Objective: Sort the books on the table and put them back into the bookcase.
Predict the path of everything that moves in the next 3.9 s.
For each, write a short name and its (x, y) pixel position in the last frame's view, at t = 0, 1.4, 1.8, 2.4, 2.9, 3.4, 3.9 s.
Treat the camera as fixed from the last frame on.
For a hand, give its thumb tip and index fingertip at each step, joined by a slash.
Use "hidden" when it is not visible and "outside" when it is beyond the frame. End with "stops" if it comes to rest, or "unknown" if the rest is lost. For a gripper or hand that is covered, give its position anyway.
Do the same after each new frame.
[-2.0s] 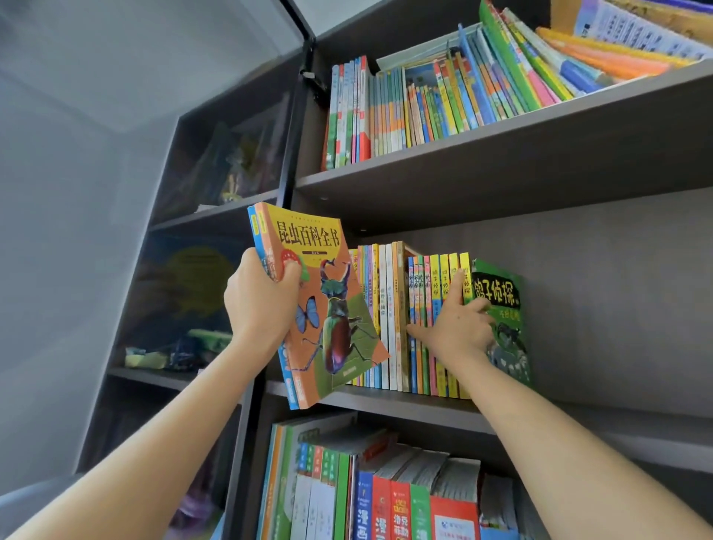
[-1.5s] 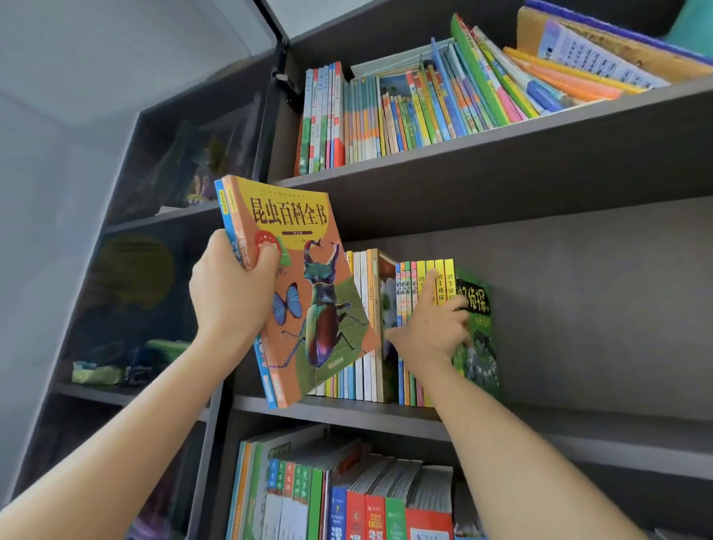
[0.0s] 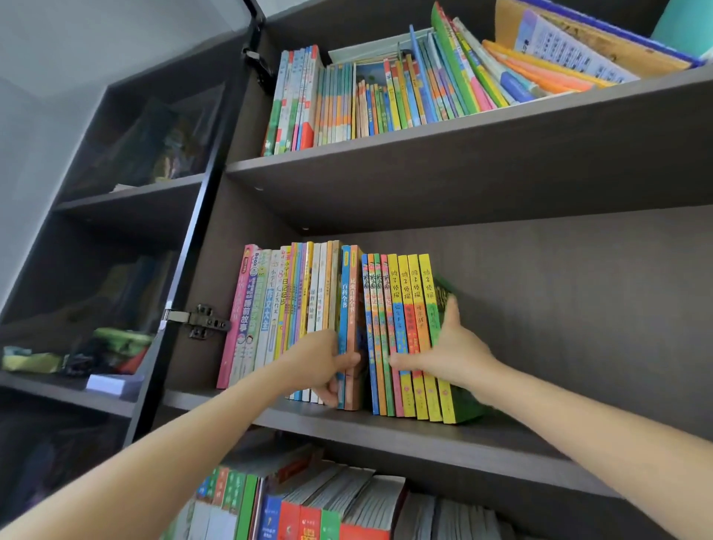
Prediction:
left hand: (357, 354)/(342, 359) (371, 384)/(342, 389) (384, 381)/(347, 383) (377, 324)/(349, 356) (361, 338)/(349, 369) (381, 360)/(382, 357) (361, 359)/(374, 349)
right hand: (384, 361)/(437, 297) (397, 365)/(427, 291) (383, 385)/(430, 298) (406, 322)/(440, 282) (428, 333)/(448, 317) (376, 359)/(429, 304) (368, 356)/(431, 308)

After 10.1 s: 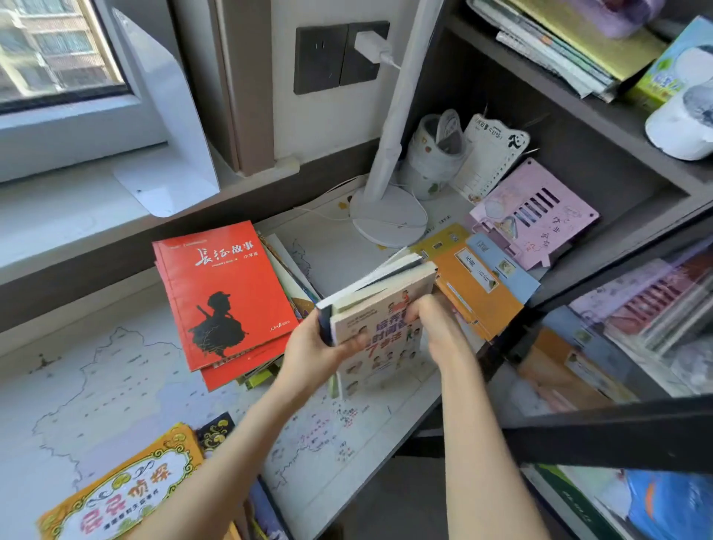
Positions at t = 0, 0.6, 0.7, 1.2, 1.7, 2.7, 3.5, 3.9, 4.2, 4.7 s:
book bunch with white time-management cover: (379, 325) (332, 426) (332, 434) (339, 466) outside hidden hidden hidden hidden hidden
left hand: (369, 339)/(351, 313) (310, 456)/(296, 369) (316, 465)/(296, 370) (310, 449)/(297, 417) (326, 527)/(322, 470) unknown
right hand: (405, 319)/(400, 297) (372, 448)/(367, 390) (371, 454)/(367, 394) (376, 468)/(376, 413) (385, 517)/(401, 475) unknown

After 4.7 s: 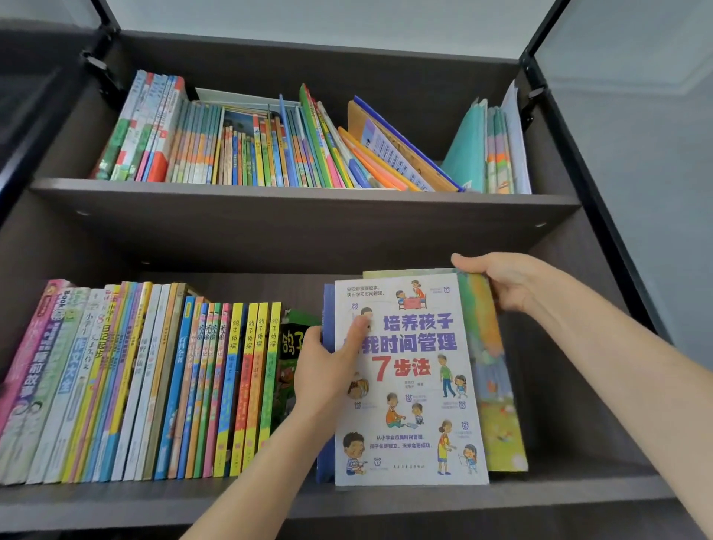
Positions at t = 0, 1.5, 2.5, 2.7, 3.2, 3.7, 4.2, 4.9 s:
book bunch with white time-management cover: (412, 379) (402, 380) (305, 383) (297, 384) (301, 386) (301, 384) (301, 385) (311, 370)
left hand: (366, 317)/(347, 331) (347, 337)/(343, 350) (300, 371)/(293, 376) (284, 355)/(270, 361) (296, 368)/(298, 295) (276, 407)/(290, 326) (291, 418)/(291, 344) (228, 417)/(222, 369)
right hand: (441, 261)/(447, 281) (448, 308)/(422, 337) (280, 448)/(301, 370) (267, 450)/(304, 369) (267, 454)/(310, 371) (262, 425)/(310, 360) (265, 432)/(311, 357) (267, 409)/(280, 367)

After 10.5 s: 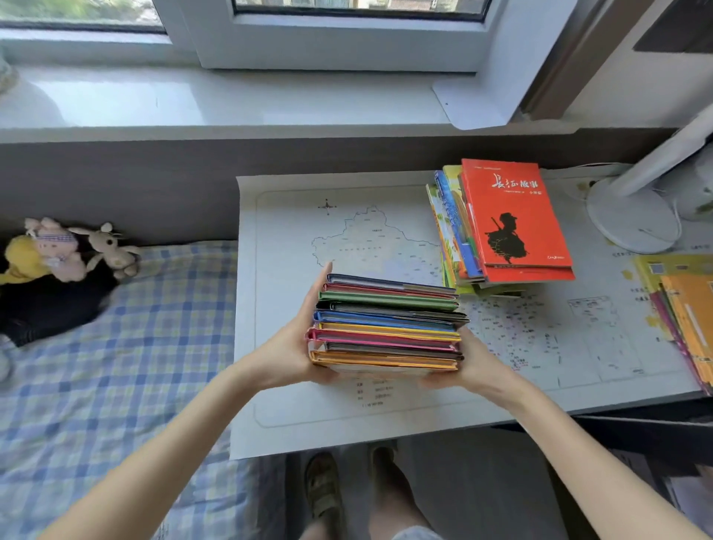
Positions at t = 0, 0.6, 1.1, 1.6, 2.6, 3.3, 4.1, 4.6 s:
left hand: (339, 373)/(331, 268) (364, 375)/(336, 261) (348, 279)/(350, 258) (325, 274)/(343, 264) (366, 351)/(348, 273) unknown
right hand: (416, 384)/(419, 321) (412, 386)/(422, 311) (400, 378)/(420, 306) (399, 375)/(413, 305) (413, 352)/(418, 293) unknown

